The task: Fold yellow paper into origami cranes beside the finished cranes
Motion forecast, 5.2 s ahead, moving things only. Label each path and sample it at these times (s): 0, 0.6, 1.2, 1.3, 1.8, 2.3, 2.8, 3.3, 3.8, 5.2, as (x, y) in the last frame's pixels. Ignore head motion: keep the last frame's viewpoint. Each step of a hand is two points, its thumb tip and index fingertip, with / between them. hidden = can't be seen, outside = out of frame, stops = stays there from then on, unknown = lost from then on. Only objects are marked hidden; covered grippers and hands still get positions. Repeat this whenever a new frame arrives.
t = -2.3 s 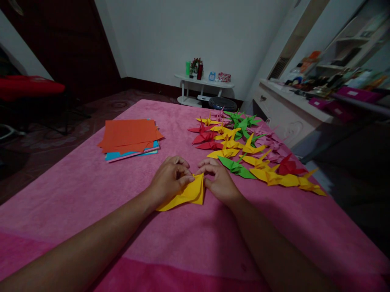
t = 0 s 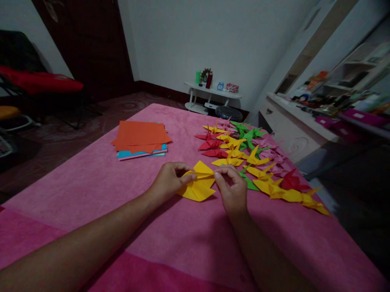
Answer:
partly folded yellow paper: (199, 182) (203, 184) (201, 186) (201, 186) (203, 184) (200, 179) (208, 180) (209, 179) (206, 184) (204, 177)
left hand: (197, 177)/(197, 176) (197, 176)/(202, 177) (201, 178)/(201, 181) (202, 175)/(201, 179) (204, 180)/(203, 174) (200, 172)/(198, 172) (202, 177)/(204, 178) (197, 181)/(206, 180) (198, 183)/(204, 181) unknown
right hand: (217, 172)/(215, 175) (211, 177)/(209, 178) (208, 175)/(207, 179) (208, 173)/(208, 179) (210, 172)/(210, 179) (207, 176)/(207, 171) (212, 176)/(213, 175) (210, 184)/(212, 179) (212, 181)/(209, 184) (213, 170)/(215, 179)

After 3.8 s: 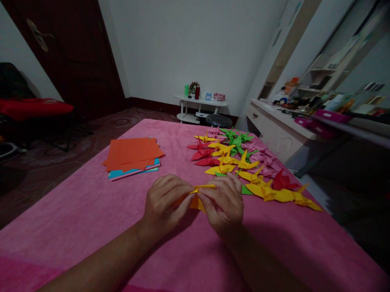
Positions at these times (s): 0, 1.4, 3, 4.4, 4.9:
partly folded yellow paper: (197, 195) (197, 188) (200, 174) (187, 174) (184, 172)
right hand: (203, 192)/(201, 195) (205, 180)/(208, 188) (207, 180)/(208, 183) (202, 179)/(199, 190) (198, 186)/(188, 197)

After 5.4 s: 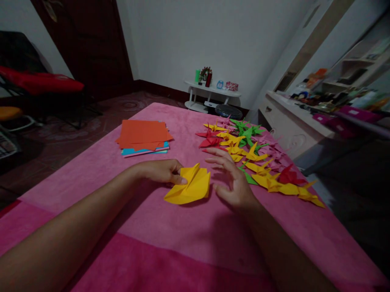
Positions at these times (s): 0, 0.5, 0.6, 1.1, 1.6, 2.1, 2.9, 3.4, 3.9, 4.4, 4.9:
partly folded yellow paper: (190, 186) (199, 189) (203, 188) (204, 194) (202, 193) (203, 194) (202, 196) stops
left hand: (190, 184)/(178, 189) (204, 190)/(192, 183) (204, 188)/(198, 184) (196, 204)/(203, 193) (200, 203)/(198, 199) (198, 195)/(197, 195) (199, 198)/(199, 200) (198, 202)/(198, 202) (196, 203)/(196, 204) (199, 202)/(200, 203) (199, 202)/(198, 203)
right hand: (214, 184)/(205, 163) (211, 187)/(202, 189) (212, 183)/(203, 184) (210, 191)/(202, 192) (200, 199)/(204, 204) (201, 193)/(206, 202) (202, 198)/(199, 202) (204, 195)/(208, 206) (204, 200)/(205, 206) stops

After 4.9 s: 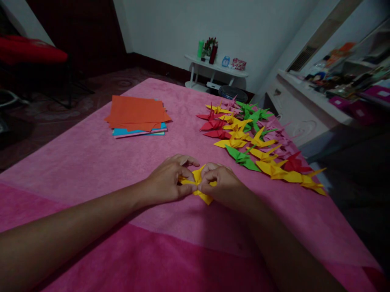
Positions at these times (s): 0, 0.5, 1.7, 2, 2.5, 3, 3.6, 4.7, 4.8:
partly folded yellow paper: (200, 182) (198, 181) (204, 184) (205, 186) (207, 185) (204, 177) (201, 175) (190, 155) (190, 155)
left hand: (198, 188)/(197, 188) (193, 185)/(195, 176) (194, 187)/(201, 168) (194, 188)/(202, 180) (201, 189)/(199, 186) (196, 182)/(194, 185) (197, 180)/(194, 183) (185, 163)/(182, 167) (185, 163)/(181, 168)
right hand: (201, 185)/(204, 193) (197, 186)/(203, 191) (213, 184)/(210, 174) (220, 192)/(213, 185) (222, 192)/(217, 188) (218, 174)/(212, 175) (213, 175)/(210, 176) (204, 161)/(202, 158) (204, 160)/(202, 156)

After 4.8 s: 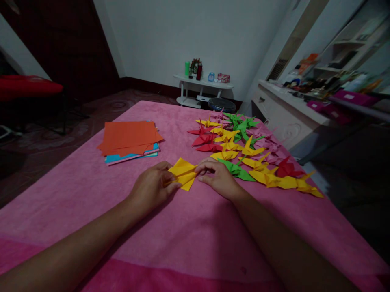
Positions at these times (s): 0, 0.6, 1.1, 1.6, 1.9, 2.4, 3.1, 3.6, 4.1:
partly folded yellow paper: (184, 174) (185, 175) (185, 176) (187, 176) (188, 175) (189, 153) (182, 183) (185, 195) (186, 205)
left hand: (179, 183)/(176, 188) (181, 182)/(177, 185) (180, 181)/(177, 182) (180, 183)/(178, 183) (181, 183)/(179, 183) (180, 164)/(169, 144) (187, 173)/(188, 171) (193, 177)/(192, 180) (193, 176)/(193, 179)
right hand: (198, 177)/(195, 173) (197, 175)/(198, 178) (200, 176)/(198, 179) (199, 176)/(197, 167) (199, 179)/(197, 175) (194, 169)/(198, 172) (192, 167)/(193, 161) (193, 171)/(195, 168) (193, 173)/(193, 175)

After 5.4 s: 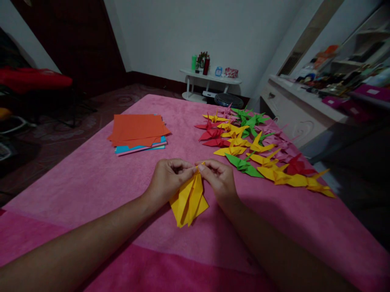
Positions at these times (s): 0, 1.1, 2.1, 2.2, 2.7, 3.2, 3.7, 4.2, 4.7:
partly folded yellow paper: (190, 199) (191, 172) (187, 171) (188, 171) (191, 170) (196, 174) (200, 176) stops
left hand: (199, 171)/(198, 173) (193, 162)/(191, 164) (191, 167)/(185, 152) (193, 169)/(186, 153) (196, 168)/(188, 161) (195, 161)/(197, 171) (201, 169)/(203, 173) (203, 173)/(202, 171) (202, 172)/(207, 176)
right hand: (199, 166)/(196, 169) (212, 160)/(209, 162) (194, 171)/(197, 162) (193, 171)/(196, 163) (196, 169)/(197, 163) (198, 169)/(201, 164) (203, 170)/(204, 167) (200, 173)/(202, 172) (203, 174)/(204, 173)

